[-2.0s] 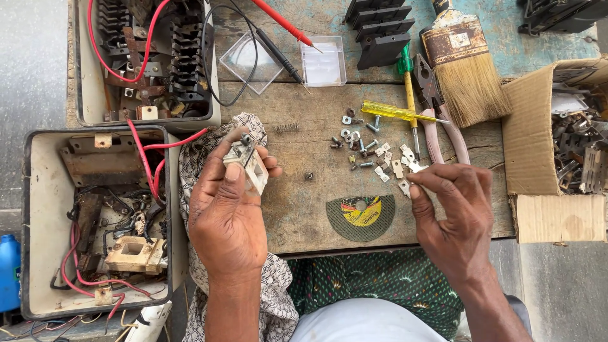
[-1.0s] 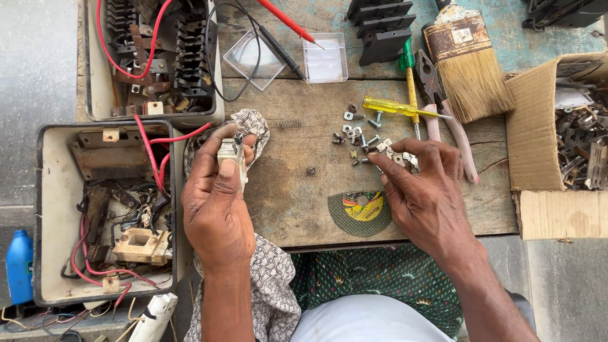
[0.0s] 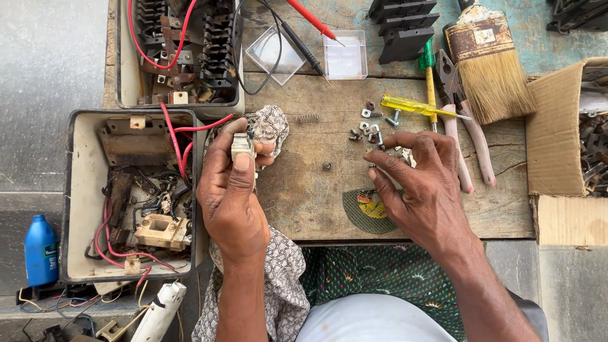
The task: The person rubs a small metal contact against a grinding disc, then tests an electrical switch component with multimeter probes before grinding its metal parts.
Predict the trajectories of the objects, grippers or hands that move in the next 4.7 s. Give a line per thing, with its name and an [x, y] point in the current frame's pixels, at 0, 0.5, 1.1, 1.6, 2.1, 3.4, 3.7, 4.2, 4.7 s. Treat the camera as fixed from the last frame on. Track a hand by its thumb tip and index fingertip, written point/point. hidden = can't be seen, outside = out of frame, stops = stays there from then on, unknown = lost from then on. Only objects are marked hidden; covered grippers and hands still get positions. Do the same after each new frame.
white switch component with metal contacts: [243, 152] [260, 152] [280, 152] [285, 151] [312, 157] [321, 157] [323, 160] [323, 171] [340, 193]
broken green and yellow grinding disc: [369, 210] [369, 210] [369, 210] [369, 210] [369, 210] [369, 210] [369, 210] [383, 211] [394, 185]
small dark metal nut: [327, 166] [329, 175] [343, 168] [355, 161] stops
left hand: [241, 154]/[240, 122] [269, 159]/[256, 124] [286, 161]/[278, 127] [290, 165]/[282, 126] [305, 169]/[312, 131] [327, 174]/[323, 137] [327, 175]/[328, 139] [301, 163]/[324, 138] [335, 178]/[334, 183]
right hand: [372, 177]/[368, 159] [334, 187]/[333, 170] [384, 162]/[389, 147] [411, 142]/[407, 127] [397, 155]/[398, 139] [370, 156]/[372, 137] [411, 155]/[409, 140] [374, 230]/[392, 191] [397, 182]/[403, 156]

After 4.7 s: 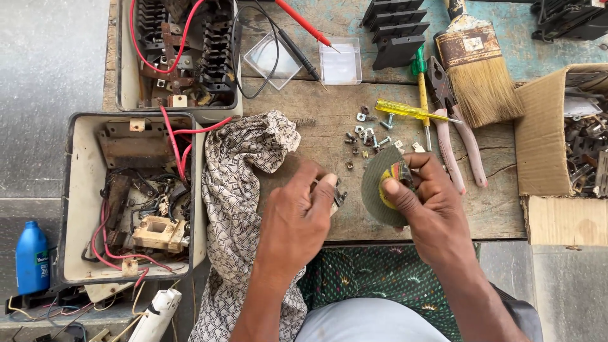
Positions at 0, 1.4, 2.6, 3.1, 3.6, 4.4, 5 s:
broken green and yellow grinding disc: [387, 186] [359, 181] [354, 168] [360, 182] [359, 166] [362, 183] [356, 165]
left hand: [330, 180]/[329, 185] [334, 208]/[322, 174] stops
right hand: [390, 183]/[395, 159] [348, 182]/[360, 142] [346, 173]/[358, 136] [350, 178]/[358, 143] [349, 170]/[358, 137] [349, 179]/[357, 144] [345, 169]/[352, 136]

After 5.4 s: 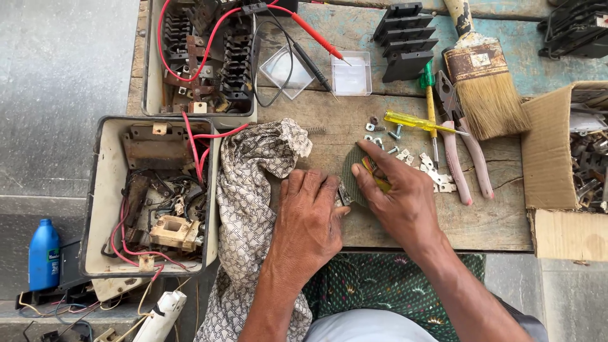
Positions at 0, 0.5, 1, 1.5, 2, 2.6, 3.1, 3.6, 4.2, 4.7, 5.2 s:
broken green and yellow grinding disc: [368, 174] [373, 187] [371, 170] [373, 180] [367, 170] [371, 170] [376, 191] [373, 178] [376, 197] [378, 190] [365, 184]
right hand: [358, 178]/[365, 147] [358, 179]/[365, 147] [359, 172]/[366, 140] [360, 172]/[368, 143] [357, 171]/[364, 141] [361, 172]/[368, 143] [363, 183]/[368, 152] [363, 177]/[370, 146] [364, 186]/[371, 156] [369, 185]/[377, 157] [360, 187]/[367, 155]

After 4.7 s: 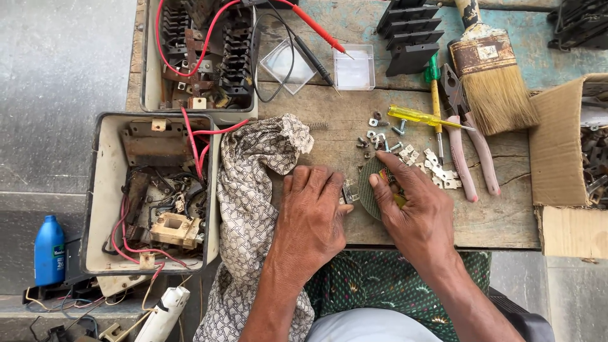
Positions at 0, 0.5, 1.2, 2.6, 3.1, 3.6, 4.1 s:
broken green and yellow grinding disc: [381, 188] [368, 182] [373, 191] [369, 195] [364, 177] [363, 174] [371, 192]
right hand: [372, 183]/[380, 155] [363, 185]/[371, 152] [369, 189]/[374, 157] [376, 197]/[371, 164] [373, 188]/[368, 155] [374, 188]/[370, 154] [377, 195]/[372, 159]

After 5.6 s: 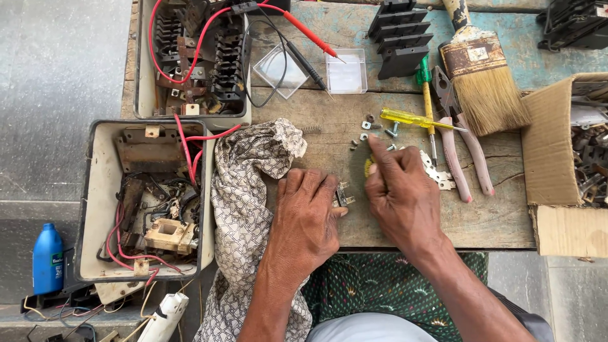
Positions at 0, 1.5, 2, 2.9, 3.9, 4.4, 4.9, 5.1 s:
broken green and yellow grinding disc: [364, 169] [356, 166] [354, 160] [362, 189] [367, 195] [372, 211] [367, 198] [368, 195]
right hand: [375, 172]/[370, 136] [368, 169]/[359, 132] [367, 166]/[359, 130] [372, 191]/[363, 152] [380, 206]/[372, 167] [388, 215]/[380, 178] [380, 205]/[376, 171] [384, 199]/[377, 162]

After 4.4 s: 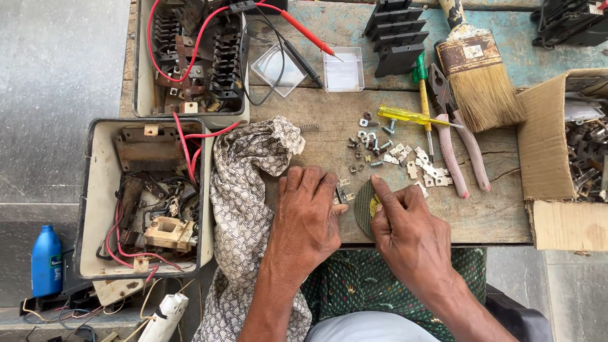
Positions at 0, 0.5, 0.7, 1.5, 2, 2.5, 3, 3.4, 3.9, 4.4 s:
broken green and yellow grinding disc: [369, 207] [363, 195] [365, 191] [362, 177] [360, 187] [371, 174] [369, 171] [357, 181] stops
right hand: [384, 211]/[376, 174] [376, 202]/[372, 168] [380, 195]/[373, 159] [378, 184]/[369, 150] [375, 190]/[365, 155] [382, 177]/[378, 141] [380, 175]/[374, 139] [370, 183]/[363, 147] [371, 176]/[364, 141] [380, 177]/[373, 142]

